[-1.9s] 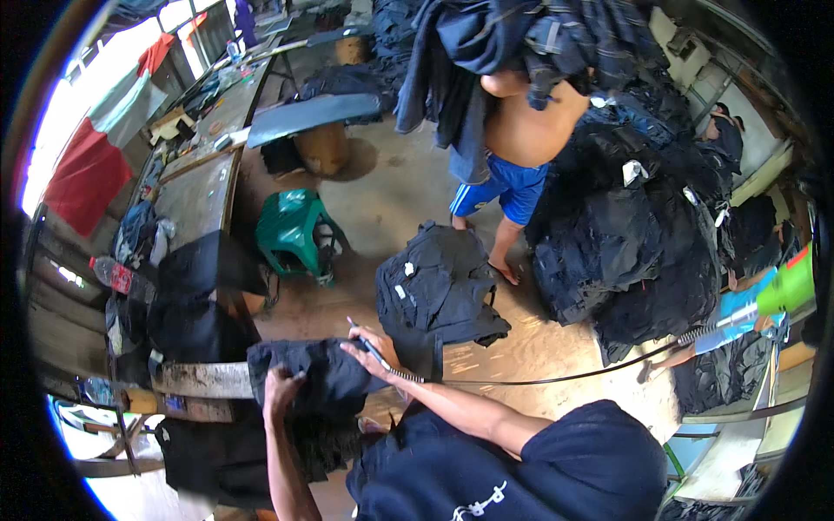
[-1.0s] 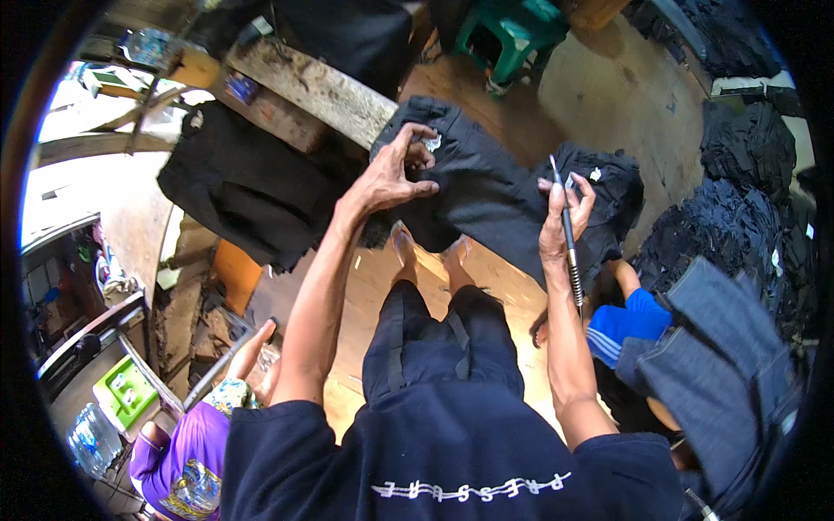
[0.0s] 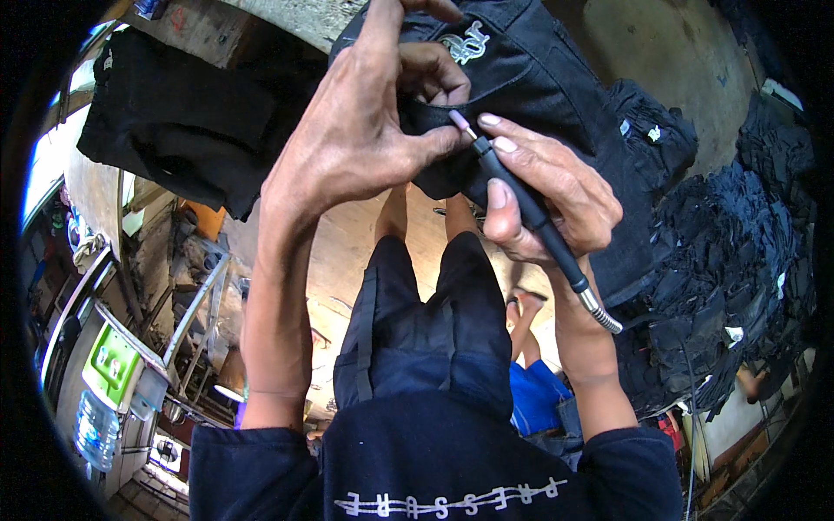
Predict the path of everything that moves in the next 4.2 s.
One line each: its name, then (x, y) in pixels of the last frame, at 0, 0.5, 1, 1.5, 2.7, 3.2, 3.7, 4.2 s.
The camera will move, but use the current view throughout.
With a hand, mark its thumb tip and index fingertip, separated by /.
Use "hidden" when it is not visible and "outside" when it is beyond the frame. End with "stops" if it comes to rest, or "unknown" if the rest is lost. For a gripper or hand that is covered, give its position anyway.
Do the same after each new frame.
black rotary grinder handpiece: (528, 207) (527, 202) (536, 197) (541, 194) (560, 192) (571, 186) stops
black denim shorts: (534, 104) (533, 104) (542, 105) (548, 108) (546, 112) (554, 112) (548, 114) (542, 120)
left hand: (460, 134)/(447, 27) (473, 132)/(434, 14) (472, 130)/(424, 9) (468, 135)/(414, 12) (461, 139)/(420, 6) (472, 139)/(434, 11) (477, 140)/(452, 17) (473, 133)/(441, 15)
right hand: (496, 173)/(504, 142) (496, 176)/(515, 138) (505, 174)/(525, 137) (505, 177)/(530, 139) (529, 160)/(550, 128) (540, 149)/(559, 122) (550, 139)/(564, 117) (552, 148)/(562, 121)

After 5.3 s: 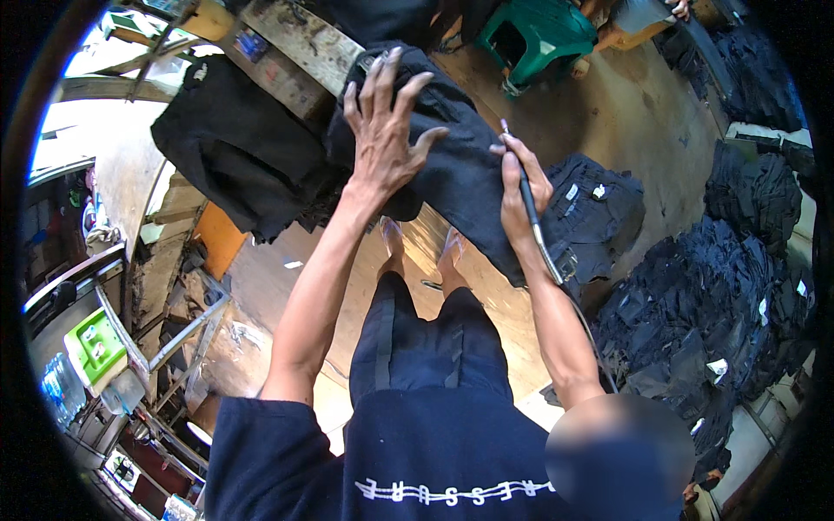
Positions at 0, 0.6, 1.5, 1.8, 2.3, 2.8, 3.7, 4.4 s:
black rotary grinder handpiece: (526, 194) (481, 180) (475, 165) (477, 169) (482, 167) (544, 219) (569, 226) (540, 279)
black denim shorts: (450, 150) (429, 148) (423, 143) (424, 147) (426, 146) (428, 158) (458, 184) (476, 202)
left hand: (437, 127)/(415, 64) (441, 100)/(411, 66) (439, 93)/(407, 69) (432, 95)/(402, 73) (435, 94)/(405, 72) (433, 62)/(399, 52) (485, 220)/(420, 212) (487, 250)/(471, 240)
right hand: (505, 151)/(508, 134) (460, 159)/(462, 143) (458, 151)/(456, 132) (461, 156)/(460, 137) (465, 151)/(465, 132) (515, 192)/(527, 178) (539, 195)/(549, 187) (523, 265)/(523, 249)

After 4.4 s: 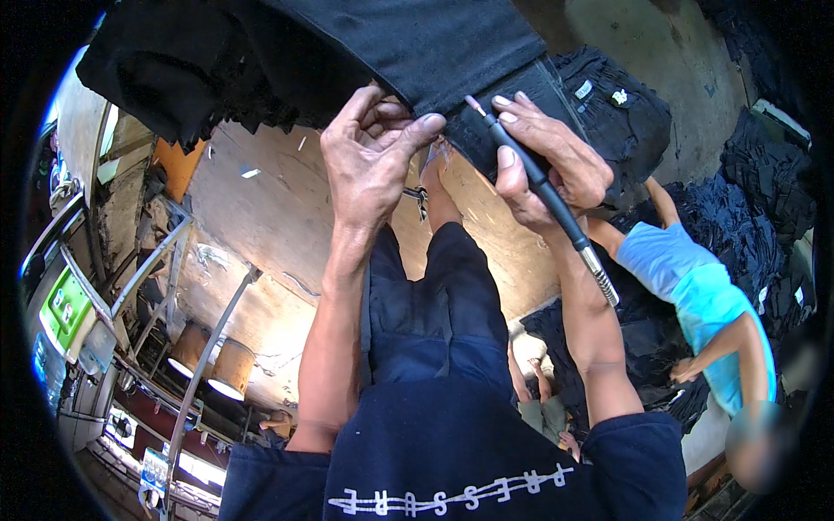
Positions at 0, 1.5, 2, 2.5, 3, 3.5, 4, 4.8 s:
black rotary grinder handpiece: (537, 178) (533, 169) (515, 182) (540, 167) (517, 177) (529, 171) (536, 168) (553, 153)
black denim shorts: (424, 39) (433, 57) (434, 59) (434, 57) (435, 57) (435, 58) (426, 55) (426, 54)
left hand: (441, 120)/(414, 103) (438, 119)/(412, 92) (439, 120)/(411, 91) (432, 124)/(404, 103) (427, 127)/(401, 106) (427, 127)/(402, 108) (423, 132)/(400, 125) (419, 132)/(396, 125)
right hand: (505, 148)/(506, 118) (509, 140)/(509, 108) (488, 157)/(485, 129) (518, 141)/(516, 108) (486, 158)/(483, 125) (508, 145)/(505, 113) (517, 146)/(513, 110) (534, 127)/(536, 96)

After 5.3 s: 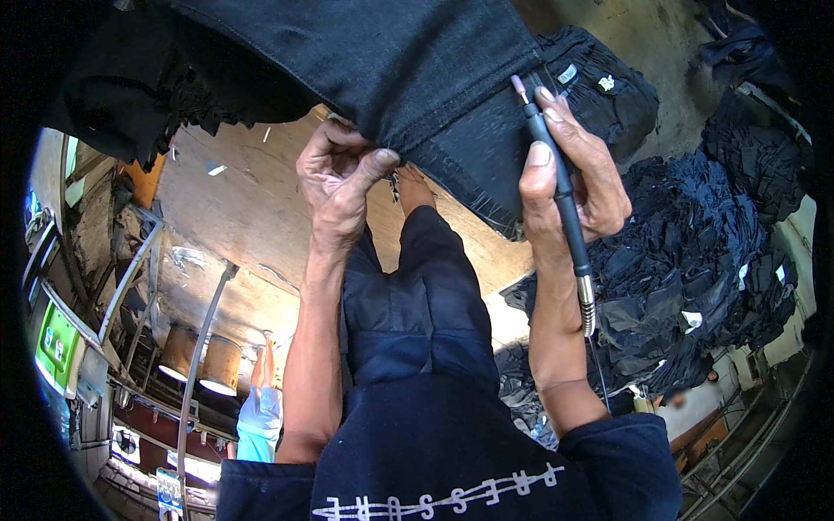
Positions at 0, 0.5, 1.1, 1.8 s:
black rotary grinder handpiece: (558, 177) (556, 181) (541, 198) (517, 214)
right hand: (531, 142)/(549, 109) (529, 146)/(548, 113) (517, 164)/(522, 128) (492, 185)/(491, 147)

